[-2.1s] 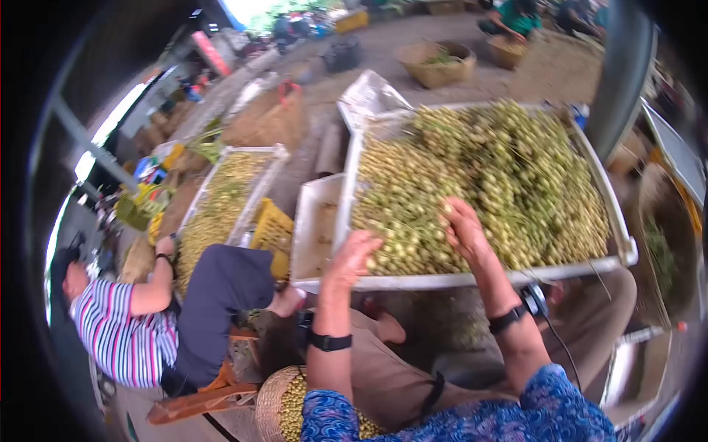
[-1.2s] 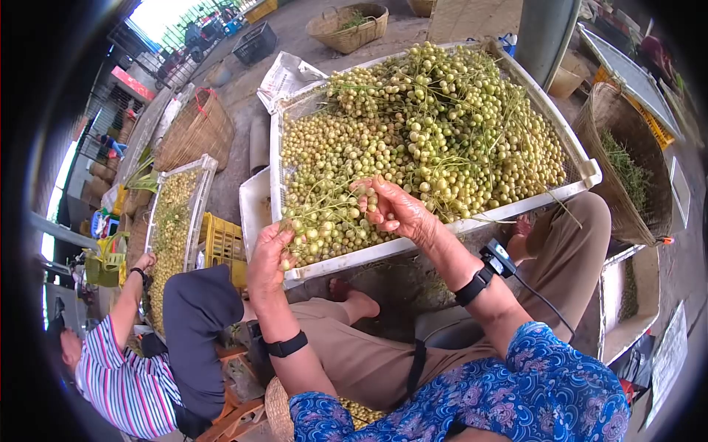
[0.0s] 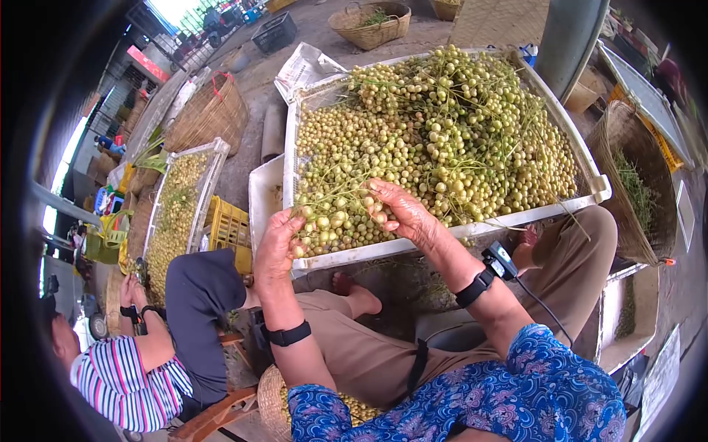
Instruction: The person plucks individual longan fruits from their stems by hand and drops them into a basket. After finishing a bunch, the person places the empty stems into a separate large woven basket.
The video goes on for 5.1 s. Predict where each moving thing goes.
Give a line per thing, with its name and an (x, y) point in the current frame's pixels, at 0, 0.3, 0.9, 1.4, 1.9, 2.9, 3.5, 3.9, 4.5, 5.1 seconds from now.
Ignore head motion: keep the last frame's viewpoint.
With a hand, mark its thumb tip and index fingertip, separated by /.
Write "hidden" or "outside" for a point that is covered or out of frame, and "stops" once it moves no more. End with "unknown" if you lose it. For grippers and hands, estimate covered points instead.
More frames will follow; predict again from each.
longan bunch on a green stem: (332, 212) (338, 206) (341, 211) (342, 223) (347, 216) (334, 194) (341, 211) (365, 214) (359, 219) (353, 224)
left hand: (303, 214)/(309, 211) (305, 216)/(309, 209) (314, 223)/(316, 226) (319, 221)/(321, 225) (323, 221)/(319, 232) (301, 213)/(308, 206) (311, 220)/(322, 219) (333, 223)/(343, 221) (328, 226)/(336, 220) (325, 231)/(332, 231)
right hand: (370, 185)/(361, 188) (383, 178)/(362, 191) (384, 186)/(374, 191) (380, 193)/(363, 198) (390, 184)/(383, 187) (380, 165)/(380, 159) (384, 162)/(364, 152) (382, 165)/(360, 155) (390, 168)/(366, 162) (398, 144)/(382, 149)

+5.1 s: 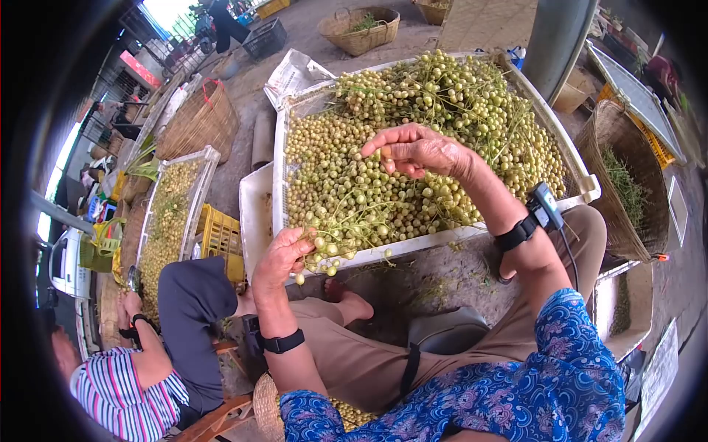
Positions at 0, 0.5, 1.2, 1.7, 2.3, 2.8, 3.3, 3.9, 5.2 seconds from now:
longan bunch on a green stem: (341, 230) (335, 229) (320, 217) (319, 220) (335, 223) (331, 227) (334, 228) (336, 228) (332, 221)
left hand: (313, 237)/(320, 238) (310, 237)/(318, 235) (288, 221)/(297, 215) (289, 226)/(294, 218) (313, 230)/(316, 237) (316, 243)/(318, 229) (302, 231)/(309, 228) (314, 230)/(320, 223) (299, 230)/(307, 218)
right hand: (383, 150)/(368, 155) (362, 184)/(353, 186) (383, 196)/(369, 201) (388, 189)/(381, 196) (371, 213)/(369, 217) (374, 218)/(367, 227) (394, 203)/(392, 207) (381, 191)/(369, 196) (390, 200)/(380, 206)

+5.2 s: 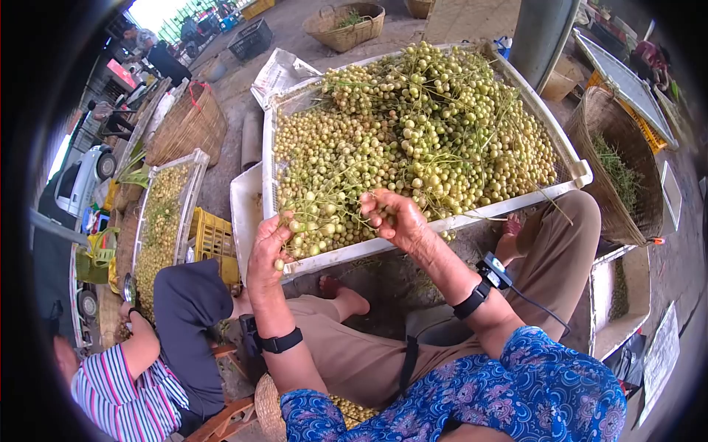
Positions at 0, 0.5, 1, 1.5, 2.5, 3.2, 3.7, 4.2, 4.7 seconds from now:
longan bunch on a green stem: (321, 214) (321, 218) (319, 227) (327, 226) (322, 222) (323, 224) (309, 224) (321, 223) (326, 222)
left hand: (288, 225)/(295, 213) (293, 232)/(299, 221) (302, 218)/(311, 222) (303, 230)/(311, 221) (304, 214)/(314, 213) (303, 215)/(309, 210) (290, 215)/(296, 210) (298, 219)/(308, 218) (311, 218)/(316, 222)
right hand: (378, 192)/(368, 198) (393, 187)/(383, 189) (339, 211)/(336, 212) (356, 206)/(354, 211) (352, 214)/(338, 208) (350, 215)/(341, 219) (376, 214)/(363, 207) (366, 209)/(359, 210) (350, 215)/(345, 228)

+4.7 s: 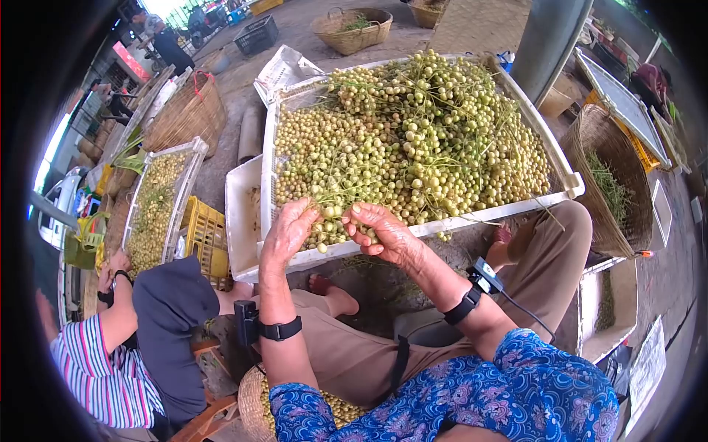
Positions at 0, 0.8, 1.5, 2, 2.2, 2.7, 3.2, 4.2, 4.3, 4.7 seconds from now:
longan bunch on a green stem: (330, 213) (328, 212) (328, 212) (330, 212) (335, 215) (336, 207) (326, 210) (290, 185) (288, 186) (300, 185)
left hand: (315, 208)/(319, 213) (310, 202)/(317, 204) (313, 201)/(320, 204) (319, 206)/(326, 212) (324, 207)/(329, 215) (321, 202)/(328, 210) (312, 208)/(308, 195) (282, 188)/(288, 190) (278, 186)/(285, 193) (287, 188)/(296, 194)
right hand: (355, 208)/(348, 220) (355, 202)/(349, 206) (349, 204)/(340, 213) (357, 203)/(344, 218) (359, 199)/(346, 216) (354, 207)/(349, 209) (350, 211)/(345, 208) (371, 190)/(362, 193) (365, 182)/(359, 186) (349, 180)/(345, 180)

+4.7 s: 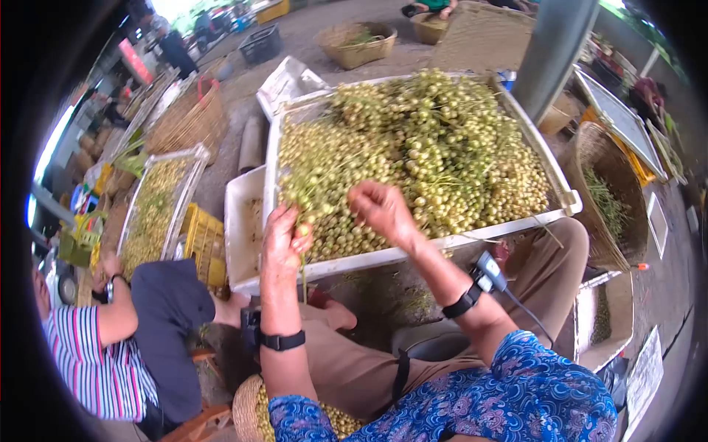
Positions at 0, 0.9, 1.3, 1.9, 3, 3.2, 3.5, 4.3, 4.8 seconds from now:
longan bunch on a green stem: (308, 199) (344, 207) (330, 207) (336, 215) (344, 214) (341, 208) (335, 206) (350, 221) (334, 198)
left hand: (294, 202)/(303, 208) (338, 211)/(342, 207) (319, 207)/(321, 203) (326, 206)/(331, 205) (335, 209)/(343, 209) (335, 207)/(342, 208) (331, 206)/(336, 206) (344, 210)/(350, 210) (326, 207)/(329, 205)
right hand: (356, 197)/(351, 196) (360, 193)/(363, 195) (383, 211)/(379, 214) (363, 216)/(358, 225) (363, 223)/(358, 234) (367, 225)/(367, 235) (374, 221)/(363, 231) (358, 233)/(349, 236) (363, 235)/(354, 243)

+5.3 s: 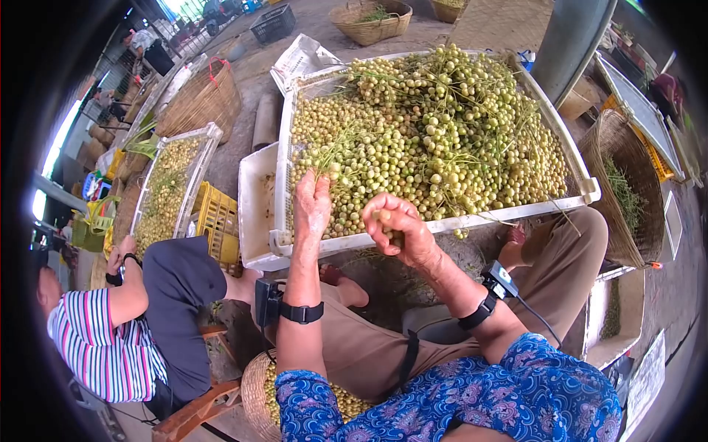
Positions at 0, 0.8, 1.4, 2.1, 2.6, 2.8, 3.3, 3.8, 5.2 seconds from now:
longan bunch on a green stem: (329, 166) (356, 174) (358, 173) (352, 171) (363, 191) (363, 194) (365, 193) (373, 193) (380, 198)
left hand: (324, 178)/(326, 175) (348, 184)/(343, 184) (349, 185)/(345, 183) (347, 183)/(347, 181) (358, 197)/(369, 202) (355, 200)/(366, 204) (358, 202)/(369, 210) (363, 208)/(373, 207) (370, 202)/(367, 213)
right hand: (379, 208)/(371, 218) (391, 178)/(383, 185) (387, 196)/(385, 194) (400, 192)/(393, 201) (381, 179)/(367, 181) (374, 184)/(369, 189) (373, 186)/(369, 180) (391, 175)/(389, 181) (396, 183)/(386, 190)

